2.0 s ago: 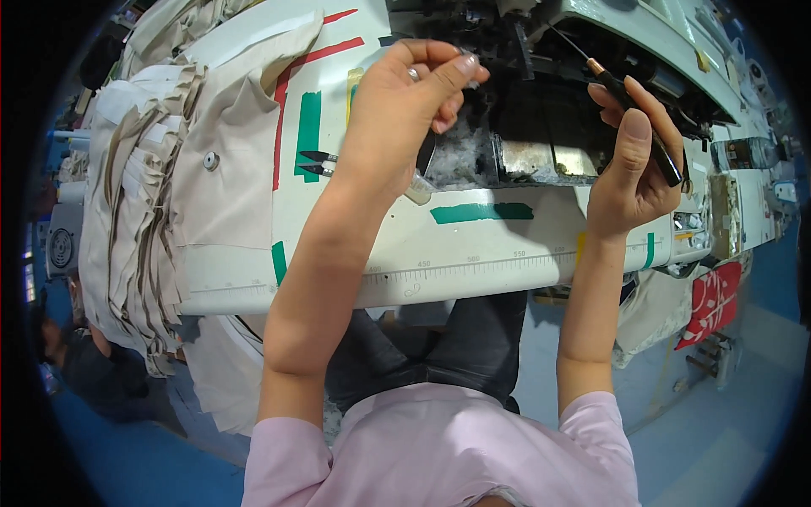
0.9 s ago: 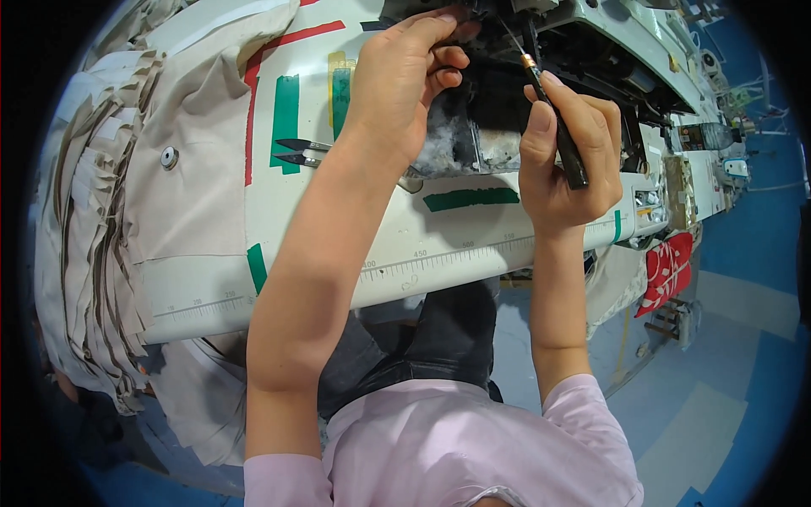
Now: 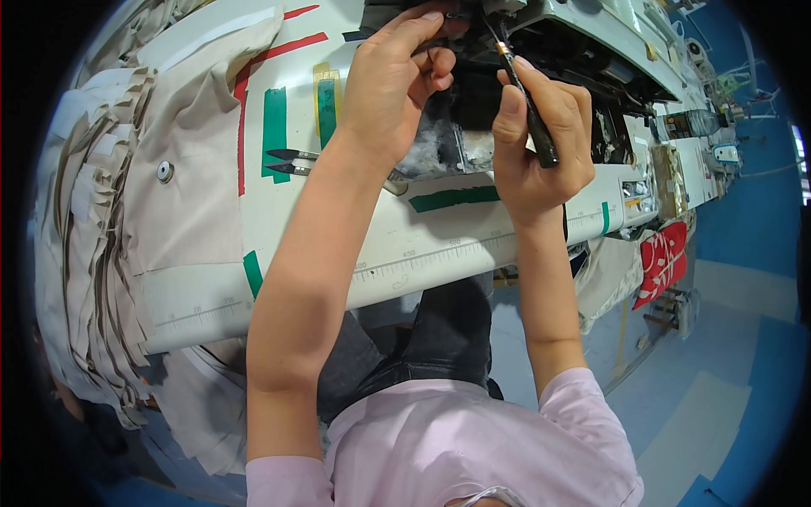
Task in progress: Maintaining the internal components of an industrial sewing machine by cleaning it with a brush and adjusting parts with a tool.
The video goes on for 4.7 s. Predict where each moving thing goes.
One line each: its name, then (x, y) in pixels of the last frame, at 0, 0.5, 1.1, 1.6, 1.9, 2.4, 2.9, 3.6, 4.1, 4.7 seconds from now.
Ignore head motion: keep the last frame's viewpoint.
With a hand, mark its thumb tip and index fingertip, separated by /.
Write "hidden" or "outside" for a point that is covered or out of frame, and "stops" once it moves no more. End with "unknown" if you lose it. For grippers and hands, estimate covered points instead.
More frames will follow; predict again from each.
black-handled screwdriver: (520, 86) (504, 124) (506, 85) (507, 84) (534, 84) (508, 70) (509, 71) (526, 101) (520, 100) (526, 102)
left hand: (426, 19)/(442, 16) (436, 28)/(440, 31) (455, 42)/(447, 40) (447, 46)/(448, 41) (445, 46)/(450, 41) (447, 47)/(458, 44) (457, 58)/(460, 54) (454, 48)/(454, 49) stops
right hand: (499, 87)/(518, 66) (499, 118)/(512, 96) (486, 75)/(496, 55) (484, 68)/(491, 47) (515, 68)/(517, 54) (490, 57)/(496, 38) (489, 65)/(496, 40) (507, 98)/(522, 77) stops

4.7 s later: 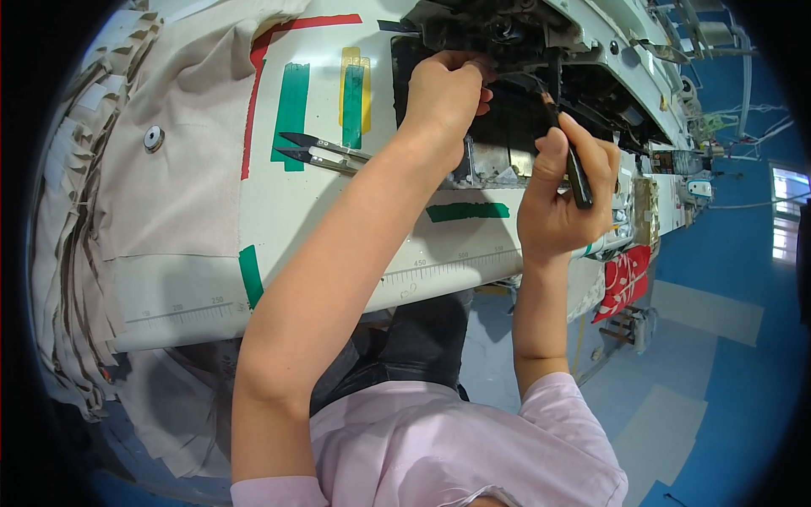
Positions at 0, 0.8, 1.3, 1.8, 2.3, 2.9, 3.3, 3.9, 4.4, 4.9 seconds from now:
black-handled screwdriver: (561, 134) (543, 133) (530, 117) (521, 222) (628, 211) (626, 204) (624, 203) (614, 202) (622, 210) (620, 212)
left hand: (488, 65)/(492, 61) (476, 61)/(493, 62) (467, 61)/(489, 64) (467, 78)/(465, 90) (540, 136)/(532, 129) (593, 134)/(596, 138) (601, 135)/(604, 139) (605, 135)/(606, 139) (610, 138)/(606, 135) (606, 136)/(604, 133)
right hand: (537, 125)/(559, 113) (527, 130)/(546, 117) (510, 109)/(526, 97) (508, 215)/(532, 203) (624, 211)/(633, 206) (621, 201)/(635, 199) (616, 198)/(635, 197) (607, 198)/(627, 197) (615, 207)/(632, 205) (616, 214)/(623, 209)

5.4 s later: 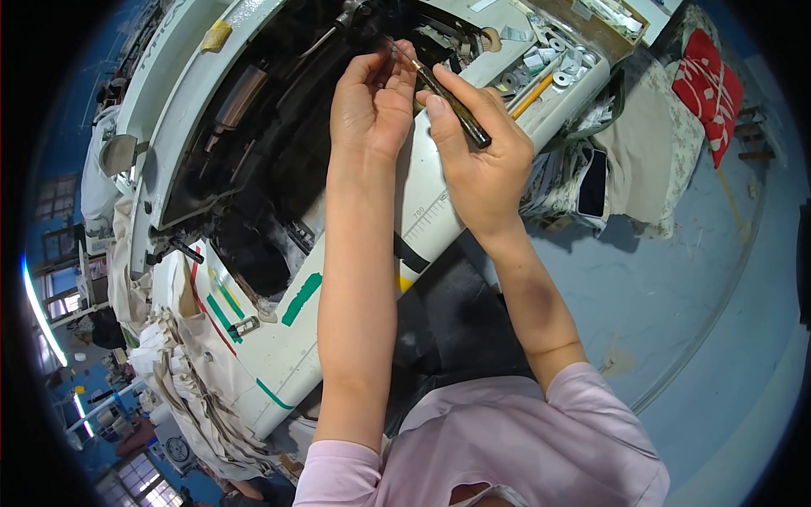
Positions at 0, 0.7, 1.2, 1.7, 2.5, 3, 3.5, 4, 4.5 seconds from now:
black-handled screwdriver: (441, 93) (436, 94) (421, 115) (421, 112) (386, 251) outside hidden hidden hidden
metal thread snips with black blades: (243, 327) (243, 327) (243, 327) (243, 327) (243, 327) (243, 327) (243, 327) (283, 214) (418, 20)
left hand: (375, 53)/(385, 50) (362, 55)/(372, 51) (355, 49)/(375, 46) (367, 44)/(374, 44) (396, 52)/(407, 48) (416, 42)/(433, 47) (406, 49)/(417, 41) (394, 53)/(406, 47) (378, 50)/(388, 51)
right hand: (434, 106)/(441, 74) (429, 108)/(438, 73) (415, 125)/(421, 93) (429, 136)/(428, 104) (408, 276)/(388, 241) outside (244, 281)/(216, 289) (265, 323)/(265, 314) (429, 21)/(436, 9)

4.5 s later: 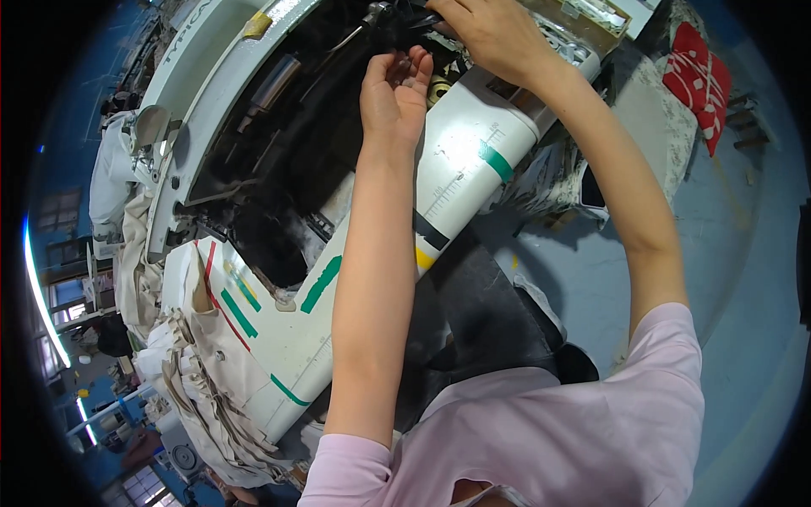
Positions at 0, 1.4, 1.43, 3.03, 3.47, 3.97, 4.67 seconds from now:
right hand: (437, 23)/(442, 12) (434, 31)/(431, 26) (434, 31)/(430, 26) (435, 25)/(429, 19) stops

